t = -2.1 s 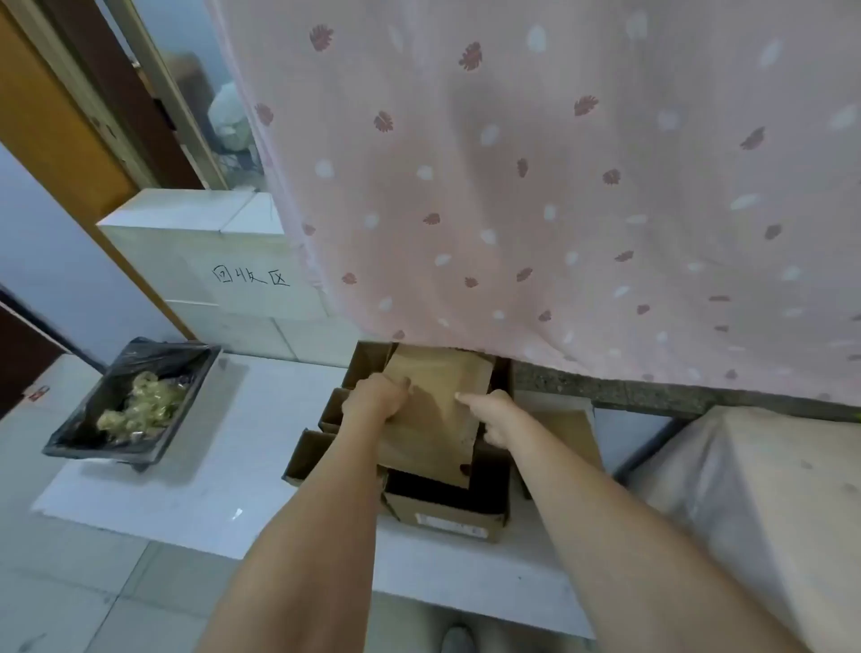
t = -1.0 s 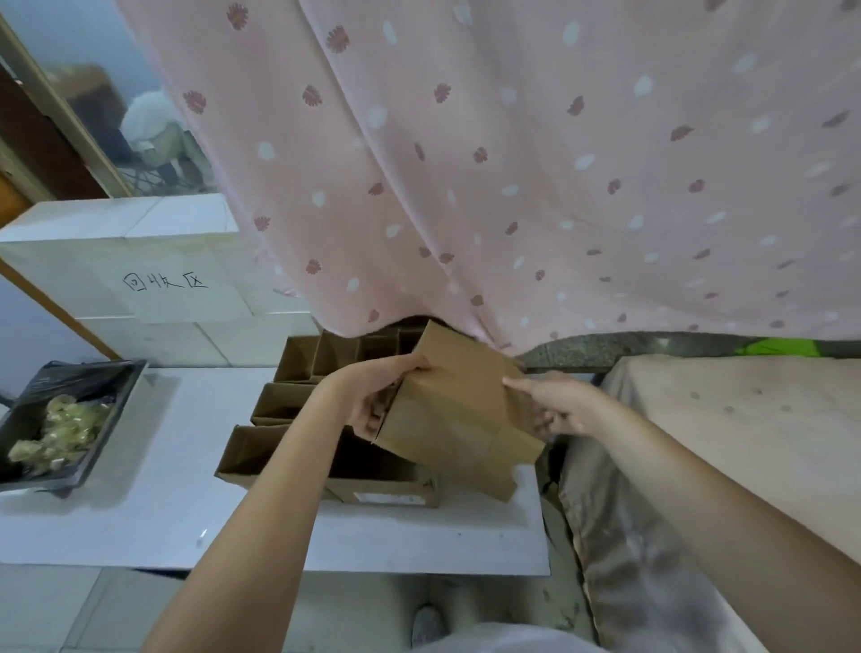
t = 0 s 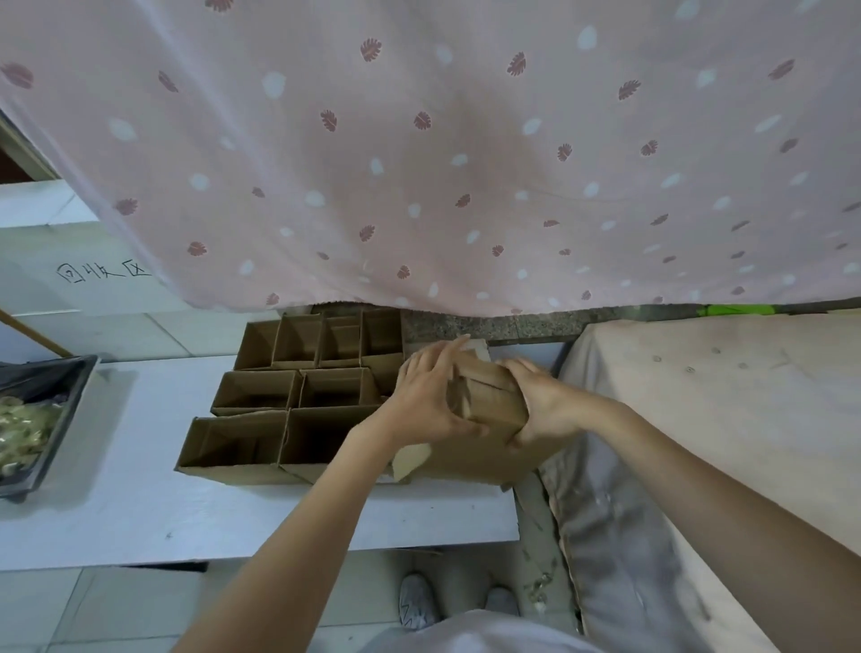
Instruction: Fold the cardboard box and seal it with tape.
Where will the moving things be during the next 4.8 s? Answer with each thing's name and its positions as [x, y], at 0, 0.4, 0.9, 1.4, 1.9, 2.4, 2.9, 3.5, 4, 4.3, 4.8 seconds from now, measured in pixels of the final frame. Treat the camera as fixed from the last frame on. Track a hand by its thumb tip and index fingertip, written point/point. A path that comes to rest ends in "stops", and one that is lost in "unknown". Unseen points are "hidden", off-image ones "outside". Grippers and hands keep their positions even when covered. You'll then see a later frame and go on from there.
brown cardboard box with thumb notch: [478, 424] [462, 441] [463, 450] [452, 451] [448, 450] [447, 451] [450, 456] [483, 434] [466, 447] [466, 448] [478, 439]
strip of clear tape: hidden hidden hidden hidden hidden [500, 429] [504, 435] [513, 389] [474, 431] [487, 426] [511, 427]
left hand: [488, 427]/[468, 334] [467, 459]/[442, 378] [469, 476]/[455, 397] [474, 455]/[457, 409] [474, 457]/[456, 411] [471, 456]/[455, 410] [468, 487]/[488, 414] [465, 470]/[449, 397] [459, 475]/[444, 416] [467, 457]/[453, 415] [469, 448]/[464, 410]
right hand: [504, 451]/[496, 359] [494, 472]/[502, 386] [472, 437]/[488, 392] [474, 439]/[475, 422] [476, 427]/[476, 428] [506, 415]/[502, 418] [505, 424]/[498, 422] [513, 372]/[503, 371] [477, 421]/[471, 428] [491, 411]/[485, 412] [522, 418]/[522, 414]

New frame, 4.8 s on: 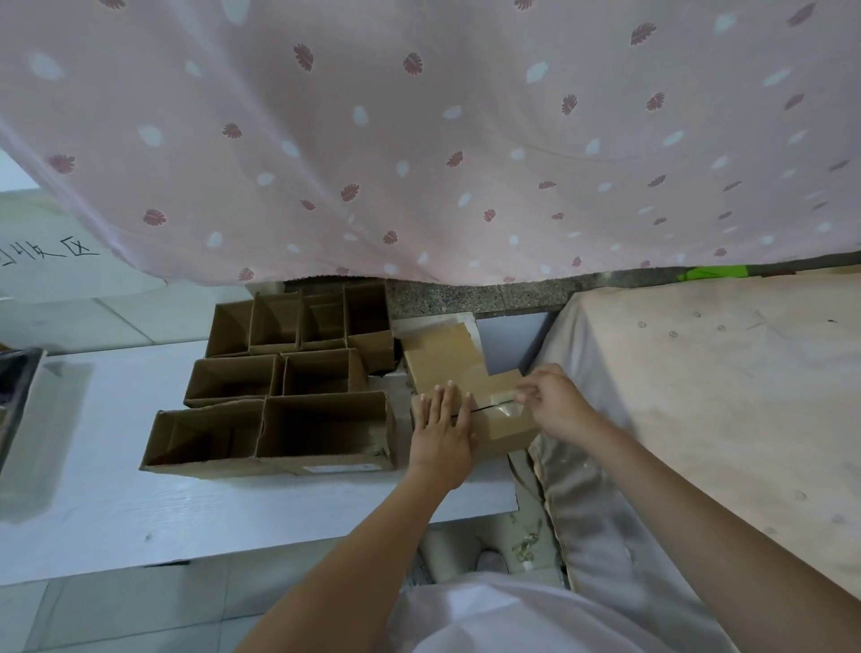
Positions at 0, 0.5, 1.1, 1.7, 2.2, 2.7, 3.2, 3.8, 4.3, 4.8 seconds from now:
brown cardboard box with thumb notch: [479, 416] [480, 420] [476, 423] [468, 420] [465, 424] [455, 425] [457, 427] stops
strip of clear tape: [513, 403] [512, 397] [501, 408] [527, 407] [522, 408] [551, 405] [527, 414] [526, 418] [527, 426] [541, 422]
left hand: [470, 426]/[462, 387] [484, 439]/[470, 396] [478, 443]/[466, 398] [468, 439]/[456, 395] [499, 443]/[491, 396] [482, 447]/[478, 404] [497, 441]/[499, 398] [508, 442]/[500, 397] [503, 449]/[497, 403] [496, 447]/[491, 403]
right hand: [524, 393]/[523, 388] [513, 387]/[511, 406] [492, 409]/[509, 407] [528, 404]/[537, 403] [522, 420]/[506, 394] [569, 390]/[586, 393] [529, 411]/[538, 428] [525, 428]/[523, 408] [530, 423]/[523, 422] [563, 435]/[552, 422]

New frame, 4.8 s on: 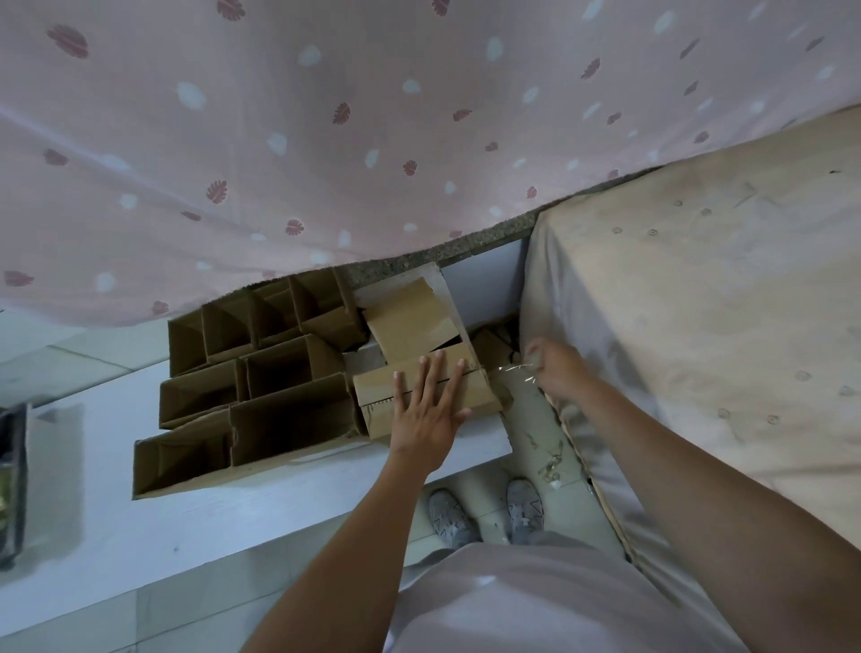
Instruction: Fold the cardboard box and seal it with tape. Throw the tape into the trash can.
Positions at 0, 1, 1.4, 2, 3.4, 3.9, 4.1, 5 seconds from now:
strip of clear tape: [515, 365] hidden hidden [321, 357] [17, 468] outside outside outside
left hand: [466, 405]/[454, 360] [458, 387]/[442, 350] [423, 378]/[409, 351] [255, 411]/[241, 399] outside outside outside outside
right hand: [539, 373]/[527, 362] [508, 328]/[514, 332] [492, 327]/[483, 316] [311, 363]/[304, 349] [17, 470]/[13, 454] outside outside outside

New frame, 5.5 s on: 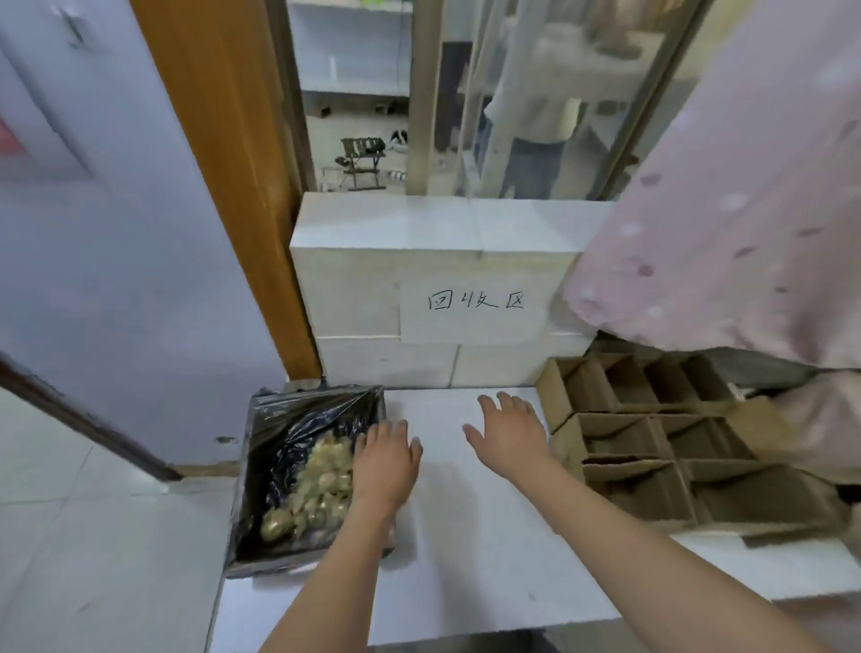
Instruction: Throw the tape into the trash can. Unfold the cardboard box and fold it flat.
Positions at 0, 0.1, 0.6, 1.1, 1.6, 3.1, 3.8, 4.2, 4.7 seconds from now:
brown cardboard box with thumb notch: outside outside outside outside [856, 509] [860, 522] [840, 504] [826, 481] [843, 497]
left hand: [414, 437]/[403, 425] [466, 422]/[454, 407] [753, 435]/[729, 416] outside/[841, 439] outside outside outside/[841, 458] outside/[833, 499] outside/[831, 490]
right hand: [468, 421]/[486, 395] [520, 415]/[538, 393] [798, 445]/[805, 443] outside outside outside outside outside outside

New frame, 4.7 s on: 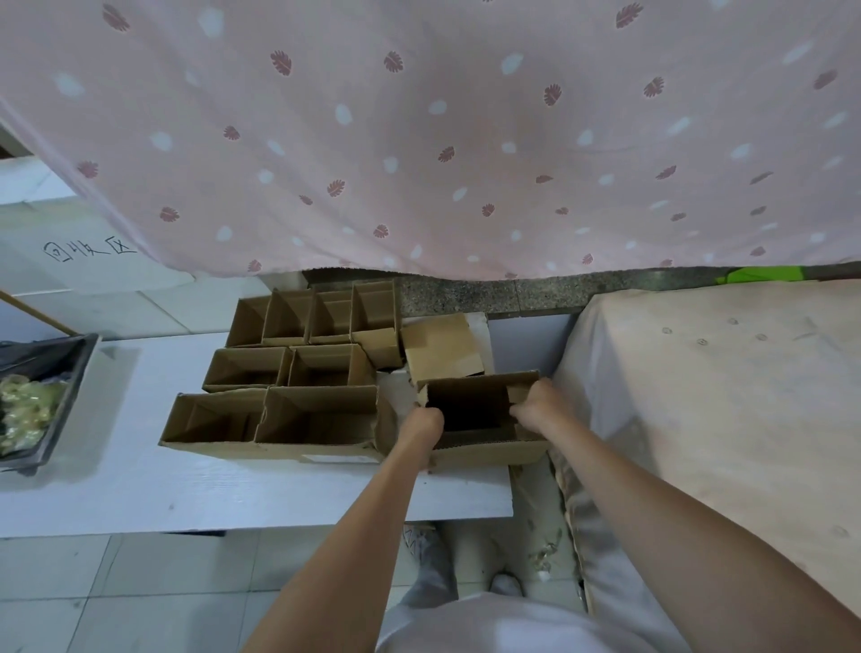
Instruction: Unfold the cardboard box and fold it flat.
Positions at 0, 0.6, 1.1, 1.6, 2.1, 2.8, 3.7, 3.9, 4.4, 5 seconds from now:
brown cardboard box with thumb notch: [482, 421] [497, 426] [508, 424] [511, 401] [517, 406] [497, 462] [464, 429] [456, 430] stops
left hand: [434, 416]/[428, 412] [456, 430]/[443, 431] [445, 384]/[449, 410] [457, 421]/[455, 399] [449, 448]/[420, 408] [455, 450]/[445, 442] [449, 451]/[440, 419] [452, 452]/[446, 422] [446, 455]/[437, 425] [448, 453]/[436, 423]
right hand: [515, 407]/[537, 386] [573, 360]/[567, 379] [565, 384]/[569, 386] [556, 404]/[596, 409] [580, 386]/[579, 376] [526, 416]/[565, 387] [491, 415]/[519, 387] [478, 428]/[502, 389] [457, 450]/[475, 418] [475, 448]/[495, 419]

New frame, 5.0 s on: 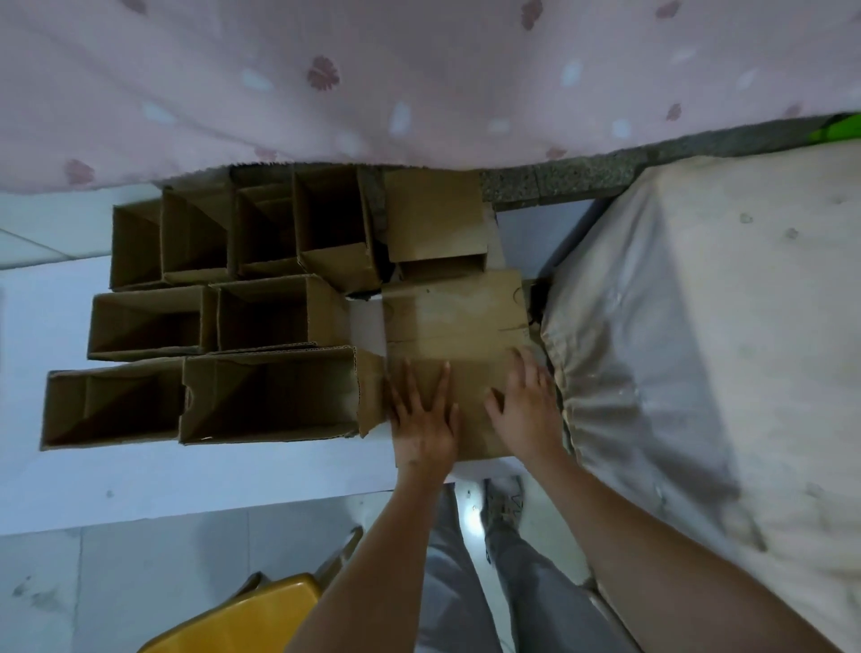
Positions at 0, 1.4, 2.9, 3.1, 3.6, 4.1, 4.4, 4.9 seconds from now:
brown cardboard box with thumb notch: [459, 368] [438, 421] outside outside outside outside outside outside
left hand: [455, 403]/[436, 365] [367, 465]/[317, 442] outside outside outside outside outside outside
right hand: [489, 394]/[513, 355] [516, 381]/[522, 376] outside outside outside outside outside [31, 354]/[58, 308]

